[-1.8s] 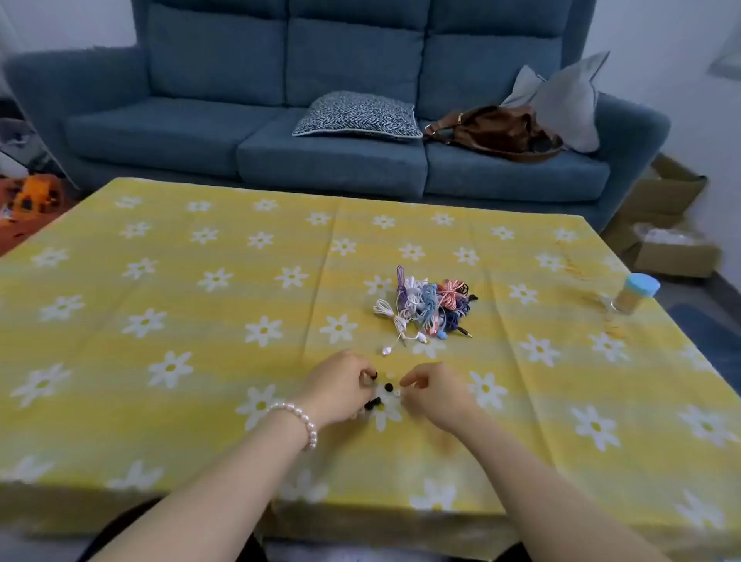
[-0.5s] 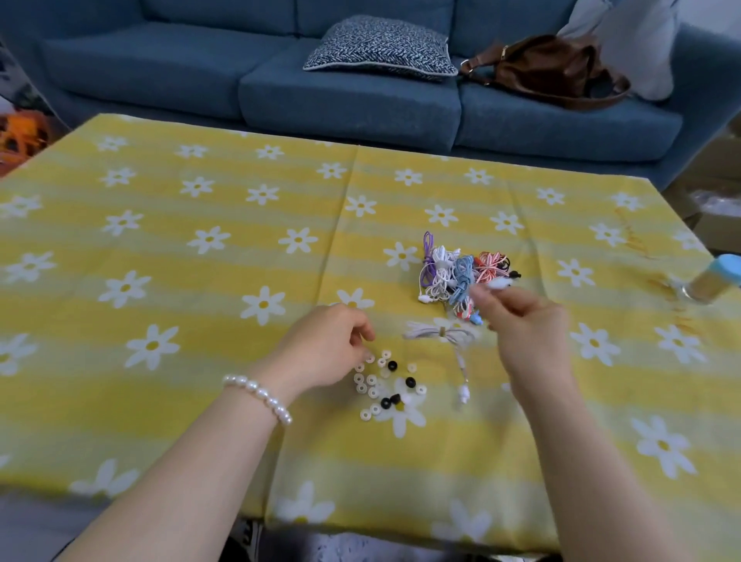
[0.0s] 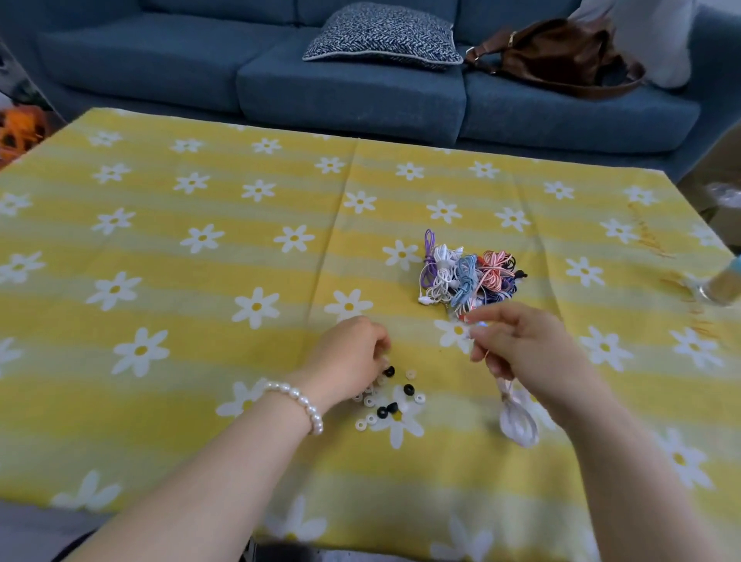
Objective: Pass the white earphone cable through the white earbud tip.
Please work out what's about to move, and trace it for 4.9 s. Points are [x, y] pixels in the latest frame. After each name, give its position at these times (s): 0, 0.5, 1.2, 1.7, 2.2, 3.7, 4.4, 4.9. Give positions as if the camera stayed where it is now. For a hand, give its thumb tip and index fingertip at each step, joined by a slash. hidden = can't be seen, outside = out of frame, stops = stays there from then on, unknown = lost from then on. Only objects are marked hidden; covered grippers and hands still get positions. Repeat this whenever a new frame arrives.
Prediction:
white earphones: [513, 406] [505, 391] [476, 358] [475, 358] [464, 360] [452, 305] [433, 314] [436, 348]
left hand: [385, 353]/[391, 345] [397, 334]/[401, 337] [442, 307]/[455, 295] [446, 309]/[461, 304] [449, 317]/[460, 300] [425, 323]/[468, 355] [405, 292]/[446, 290] [447, 317]/[438, 307]
right hand: [471, 329]/[465, 317] [462, 329]/[462, 325] [501, 301]/[471, 287] [467, 305]/[458, 295] [462, 301]/[465, 289] [514, 278]/[508, 264] [509, 293]/[511, 286] [475, 294]/[467, 304]

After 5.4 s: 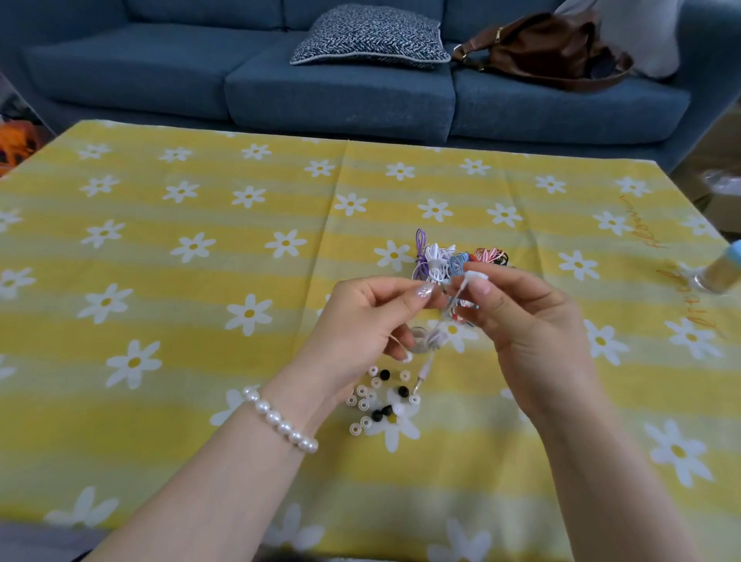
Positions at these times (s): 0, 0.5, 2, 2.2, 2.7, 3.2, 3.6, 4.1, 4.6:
white earphones: [435, 336] [506, 348] [466, 347] [469, 350] [463, 350] [452, 345] [445, 347] [454, 342] [464, 343]
left hand: [430, 295]/[446, 296] [360, 366]/[374, 365] [424, 310]/[442, 310] [429, 312]/[441, 298] [434, 308]/[445, 299] [428, 307]/[441, 301] [422, 299]/[431, 304] [427, 303]/[442, 300] [435, 313]/[449, 299]
right hand: [475, 280]/[460, 268] [507, 273]/[520, 268] [441, 309]/[437, 303] [444, 309]/[438, 304] [443, 305]/[439, 302] [436, 304]/[433, 302] [444, 300]/[431, 297] [447, 295]/[441, 292] [448, 299]/[441, 299]

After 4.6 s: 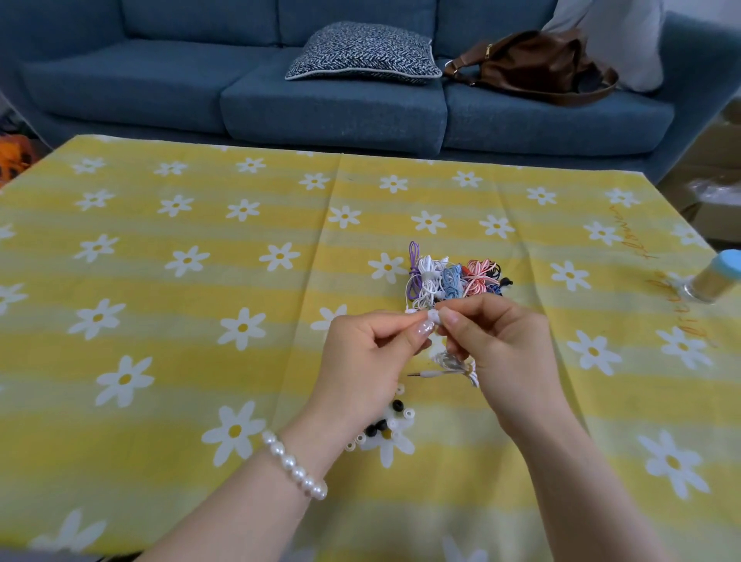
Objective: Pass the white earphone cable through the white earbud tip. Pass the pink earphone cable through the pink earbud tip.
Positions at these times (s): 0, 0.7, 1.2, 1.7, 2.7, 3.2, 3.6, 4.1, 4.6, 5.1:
white earphones: [453, 360] [444, 368] [435, 331] [356, 325] [255, 309] stops
pink earphones: [479, 277] [479, 277] [479, 277] [479, 277] [479, 277] [483, 288] [439, 351] [422, 362] [452, 350] [455, 375]
white earbud tip: hidden hidden hidden [351, 383] [351, 383] [351, 383] [351, 383] [351, 383] [351, 383] [371, 366]
left hand: [427, 327]/[441, 314] [416, 320]/[420, 320] [444, 307]/[454, 319] [348, 295]/[357, 278] [328, 317]/[304, 280] [366, 318]/[366, 300] [409, 350]/[425, 302] [422, 320]/[423, 306] [399, 318]/[406, 314] [356, 379]/[358, 375]
right hand: [440, 313]/[433, 313] [422, 330]/[425, 313] [412, 326]/[422, 319] [448, 307]/[448, 291] [452, 332]/[444, 297] [520, 264]/[506, 237] [445, 331]/[445, 288] [421, 308]/[412, 299] [489, 277]/[490, 272] [449, 317]/[443, 309]

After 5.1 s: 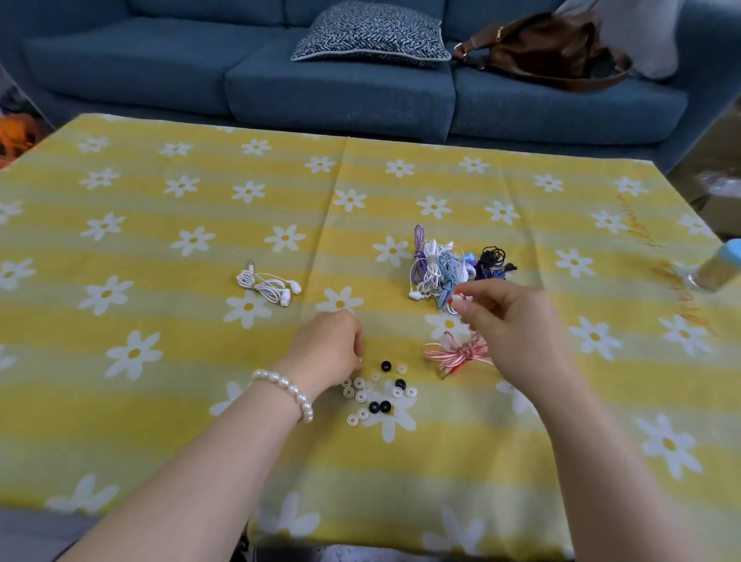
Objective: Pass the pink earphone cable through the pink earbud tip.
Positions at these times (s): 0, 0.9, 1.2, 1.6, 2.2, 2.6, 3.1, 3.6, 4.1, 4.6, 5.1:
pink earphones: [459, 352] [443, 366] [438, 363] [442, 363] [444, 362] [436, 366] [429, 363] stops
white earbud tip: [375, 343] [423, 303] [424, 300] [428, 302] [427, 302] [423, 300] [418, 289] [421, 286] [422, 290] [424, 290] [435, 289]
left hand: [360, 359]/[362, 354] [428, 311]/[429, 297] [427, 310]/[435, 300] [428, 308]/[437, 302] [425, 311]/[436, 305] [422, 312]/[433, 304] [418, 294]/[424, 287] [423, 294]/[434, 292] [422, 296]/[435, 296] [424, 293]/[442, 290] [432, 301]/[451, 291]
right hand: [453, 298]/[448, 289] [439, 300]/[428, 290] [438, 301]/[428, 288] [442, 299]/[432, 285] [438, 301]/[427, 289] [433, 297]/[423, 291] [430, 292]/[426, 282] [437, 289]/[433, 278] [435, 293]/[431, 282] [436, 292]/[433, 280] [442, 290]/[434, 283]

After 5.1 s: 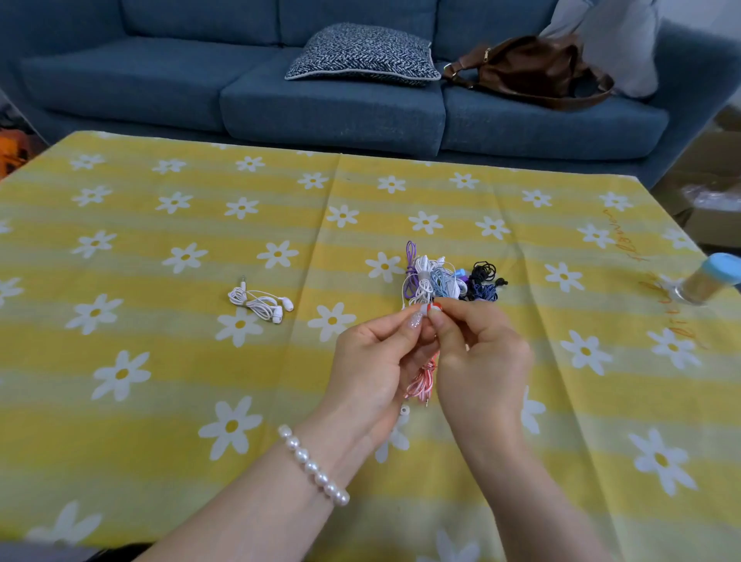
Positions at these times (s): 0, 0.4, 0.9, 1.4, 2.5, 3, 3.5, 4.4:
pink earphones: [421, 379] [423, 381] [428, 383] [432, 396] [434, 379] [429, 372] [428, 364] [423, 333]
white earbud tip: [425, 308] [426, 308] [440, 304] [435, 313] [445, 305] hidden hidden hidden
left hand: [423, 319]/[441, 309] [429, 322]/[446, 301] [431, 310]/[449, 307] [440, 323]/[452, 321] [428, 299]/[447, 306] [435, 310]/[443, 298] [423, 271]/[440, 258] [352, 294]/[356, 285]
right hand: [432, 308]/[424, 302] [438, 307]/[432, 299] [446, 308]/[439, 299] [447, 319]/[432, 308] [451, 306]/[449, 298] [452, 312]/[442, 295] [416, 391]/[417, 374] [466, 306]/[476, 296]

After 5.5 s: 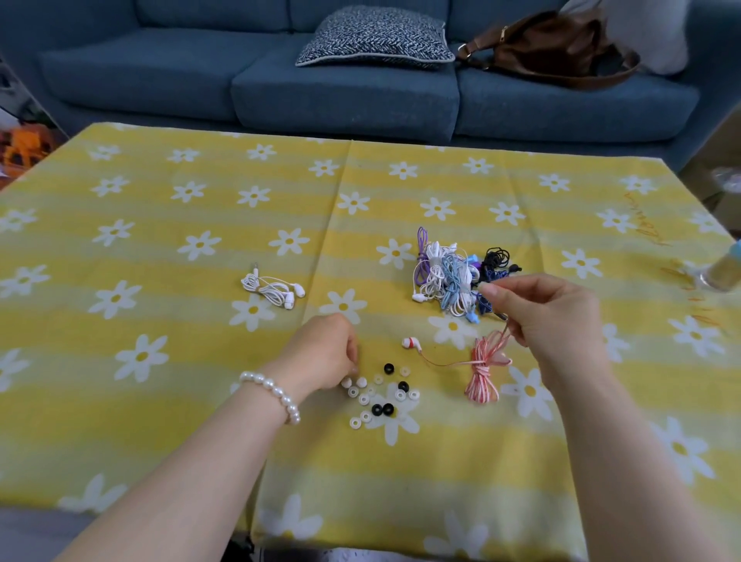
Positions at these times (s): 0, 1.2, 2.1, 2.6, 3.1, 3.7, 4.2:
pink earphones: [484, 364] [442, 363] [435, 368] [433, 372] [433, 373] [435, 365] [430, 372]
white earbud tip: hidden [424, 306] [427, 308] [428, 304] [427, 303] [436, 296] [435, 304]
left hand: [351, 363]/[356, 365] [421, 315]/[428, 304] [425, 319]/[435, 307] [428, 318]/[442, 307] [428, 318]/[440, 304] [431, 304]/[440, 295] [439, 313]/[445, 310]
right hand: [479, 283]/[490, 286] [441, 307]/[434, 299] [438, 305]/[434, 295] [440, 303]/[436, 295] [435, 303]/[431, 295] [446, 299]/[438, 287] [443, 305]/[435, 296]

